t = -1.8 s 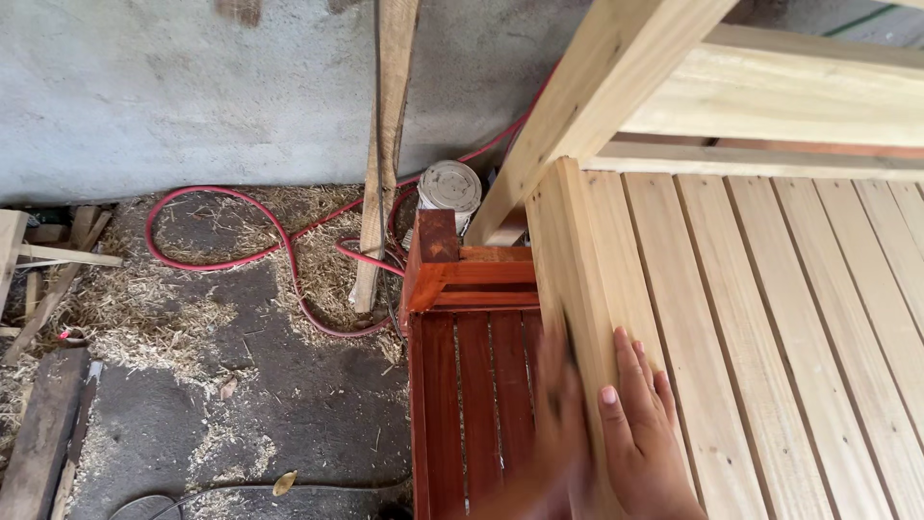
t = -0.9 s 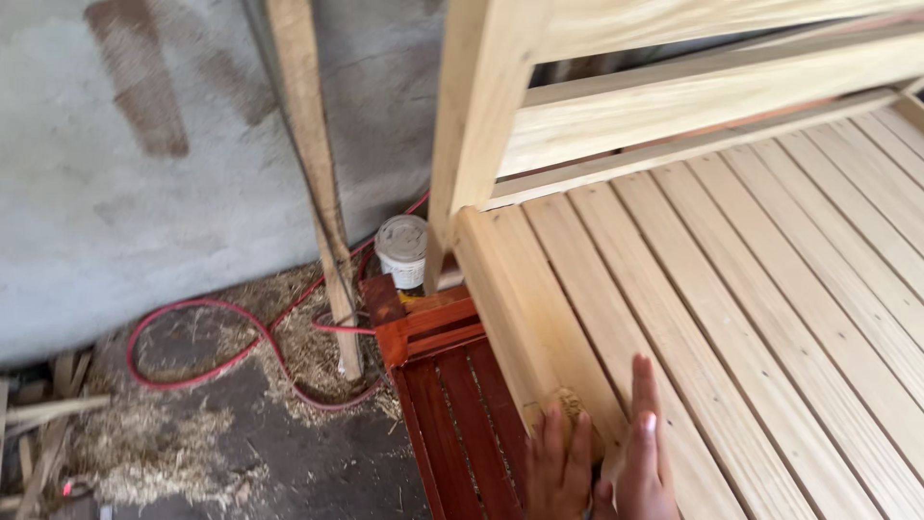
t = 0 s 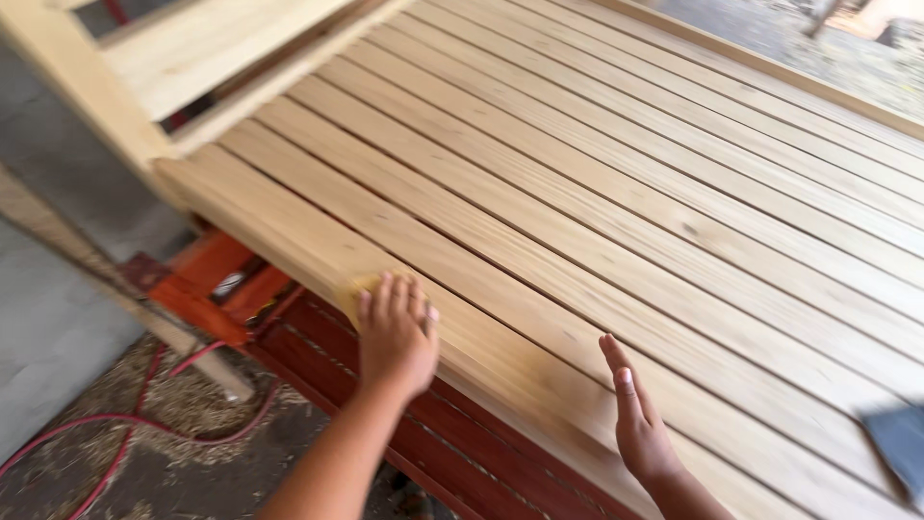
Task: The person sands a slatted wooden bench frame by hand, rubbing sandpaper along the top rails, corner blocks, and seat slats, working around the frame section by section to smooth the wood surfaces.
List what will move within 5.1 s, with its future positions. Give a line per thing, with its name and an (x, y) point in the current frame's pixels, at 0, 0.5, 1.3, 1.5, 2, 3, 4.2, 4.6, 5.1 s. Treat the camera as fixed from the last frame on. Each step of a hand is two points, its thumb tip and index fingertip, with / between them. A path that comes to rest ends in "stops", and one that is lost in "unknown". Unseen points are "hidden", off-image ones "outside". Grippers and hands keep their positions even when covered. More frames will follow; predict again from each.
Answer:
folded sandpaper, dark with yellow backing: (370, 296) outside (472, 347) (330, 257) (343, 270) (393, 173) (220, 99) (217, 103) (208, 96)
left hand: (433, 306)/(411, 274) outside (500, 390)/(507, 354) (356, 290)/(366, 266) (395, 290)/(390, 263) (96, 80)/(70, 73) outside/(110, 36) outside/(111, 43) outside/(120, 27)
right hand: (625, 372)/(608, 341) outside (584, 427)/(614, 393) (521, 375)/(560, 336) (516, 359)/(555, 327) (381, 179)/(405, 150) (189, 101)/(204, 101) (186, 96)/(204, 102) (178, 82)/(209, 85)

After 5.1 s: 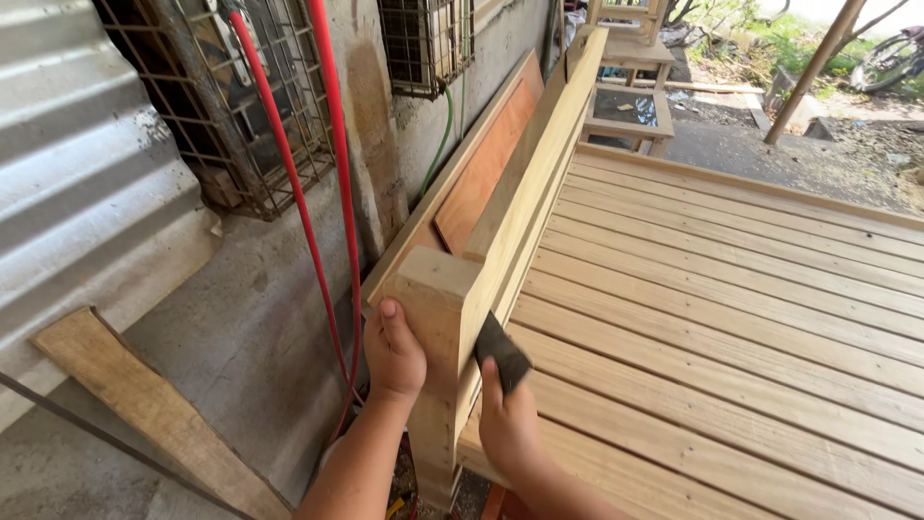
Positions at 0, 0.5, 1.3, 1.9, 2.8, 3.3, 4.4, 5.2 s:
folded sandpaper, dark with yellow backing: (501, 352) (515, 338) (483, 345) (479, 368) (499, 312) (497, 286) (482, 410) (483, 410)
left hand: (389, 301)/(421, 306) (407, 306)/(436, 303) (360, 319)/(389, 302) (365, 320)/(401, 316) (380, 317)/(404, 314) (383, 320)/(412, 306) (367, 325)/(398, 311) (362, 323)/(395, 317)
right hand: (485, 349)/(484, 336) (498, 343)/(497, 341) (466, 362)/(474, 344) (467, 366)/(473, 344) (480, 338)/(477, 329) (481, 312)/(484, 298) (464, 409)/(449, 408) (468, 421)/(462, 430)

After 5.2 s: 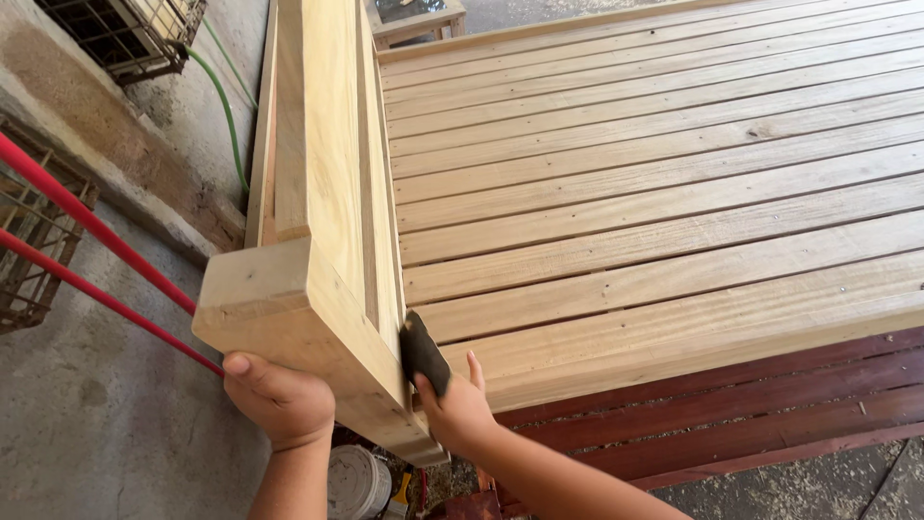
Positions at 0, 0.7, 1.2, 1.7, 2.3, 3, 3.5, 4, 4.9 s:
folded sandpaper, dark with yellow backing: (424, 355) (424, 356) (415, 338) (428, 352) (415, 352) (386, 324) (370, 178) (392, 277) (378, 271)
left hand: (233, 357)/(276, 327) (233, 361)/(276, 324) (239, 358)/(283, 321) (242, 354)/(280, 315) (226, 368)/(263, 326) (230, 384)/(259, 347) (223, 384)/(224, 344) (263, 381)/(243, 345) (415, 276)/(402, 237)
right hand: (416, 374)/(416, 384) (409, 371)/(409, 382) (410, 364)/(413, 358) (412, 366)/(409, 360) (414, 383)/(409, 378) (382, 344)/(379, 309) (355, 197)/(342, 175) (409, 313)/(374, 319) (511, 221)/(501, 222)

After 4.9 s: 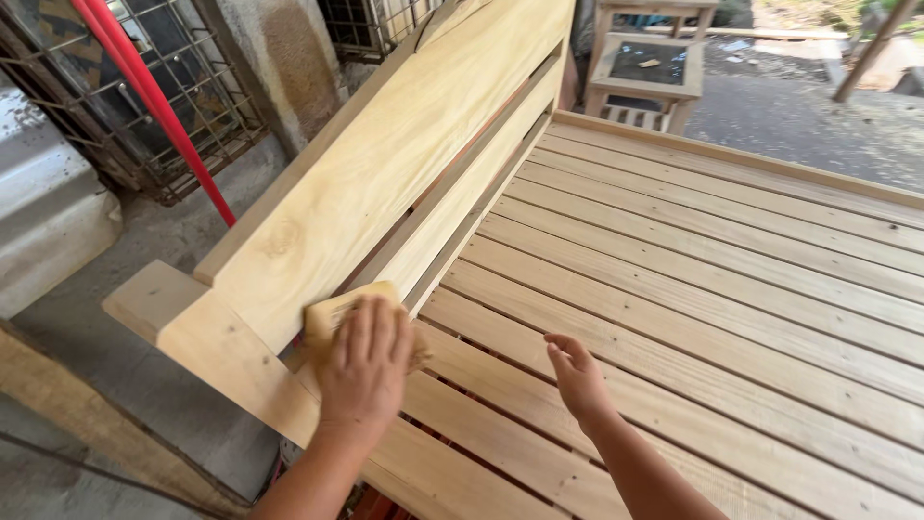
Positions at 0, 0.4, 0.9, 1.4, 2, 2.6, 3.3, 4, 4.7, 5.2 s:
folded sandpaper, dark with yellow backing: (358, 325) (341, 342) (404, 250) (361, 308) (379, 283) (425, 238) (373, 300) (413, 252) (415, 250) (400, 264)
left hand: (391, 348)/(399, 308) (384, 361)/(382, 312) (436, 233)/(417, 197) (391, 288)/(375, 251) (413, 257)/(399, 216) (448, 217)/(434, 202) (403, 274)/(378, 267) (430, 241)/(415, 230) (438, 221)/(427, 221) (424, 250)/(407, 228)
right hand: (550, 345)/(545, 338) (546, 331)/(552, 314) (534, 340)/(555, 311) stops

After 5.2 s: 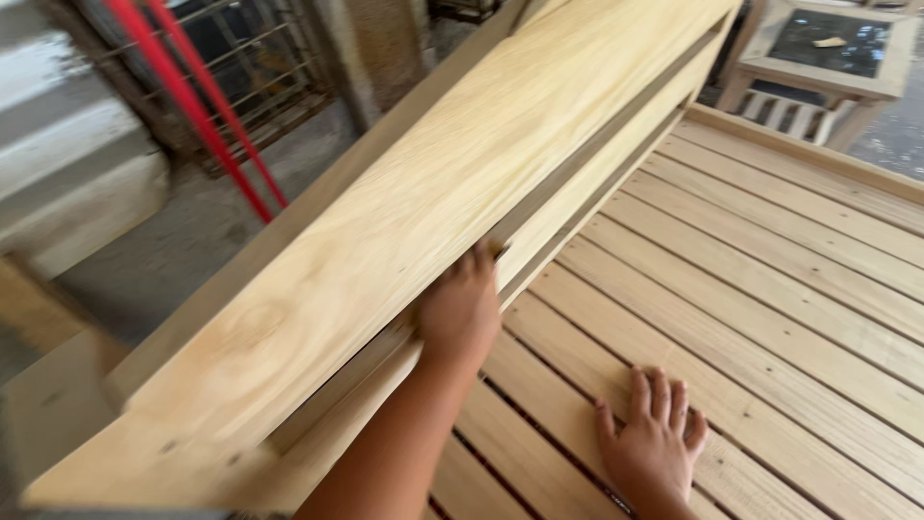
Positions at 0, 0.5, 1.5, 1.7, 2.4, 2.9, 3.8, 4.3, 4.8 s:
folded sandpaper, dark with yellow backing: (455, 286) (466, 282) (356, 393) (476, 272) (439, 318) (410, 402) (428, 396) (550, 261) (424, 390)
left hand: (486, 275)/(471, 241) (484, 291)/(482, 228) (389, 430)/(401, 386) (503, 308)/(498, 285) (438, 373)/(435, 348) (417, 432)/(431, 398) (424, 395)/(428, 357) (551, 248)/(524, 232) (422, 388)/(407, 394)

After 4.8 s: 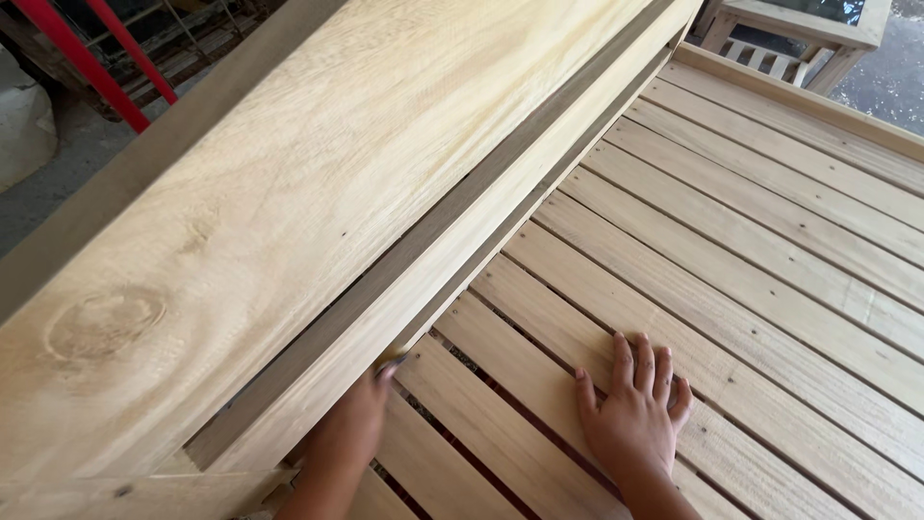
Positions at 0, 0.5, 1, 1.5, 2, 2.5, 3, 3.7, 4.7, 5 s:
folded sandpaper, dark with yellow backing: (391, 358) (490, 262) (459, 296) (394, 358) (529, 206) (400, 333) (535, 200) (410, 323) (423, 310) (546, 190)
left hand: (388, 356)/(372, 363) (478, 276)/(476, 290) (452, 315)/(451, 329) (386, 384)/(386, 395) (526, 212)/(499, 196) (397, 348)/(378, 336) (533, 205)/(512, 198) (402, 346)/(382, 342) (416, 331)/(397, 326) (542, 199)/(542, 181)
right hand: (581, 375)/(626, 338) (588, 373)/(632, 334) (588, 371)/(630, 334) (582, 373)/(627, 331) (572, 385)/(621, 341) stops

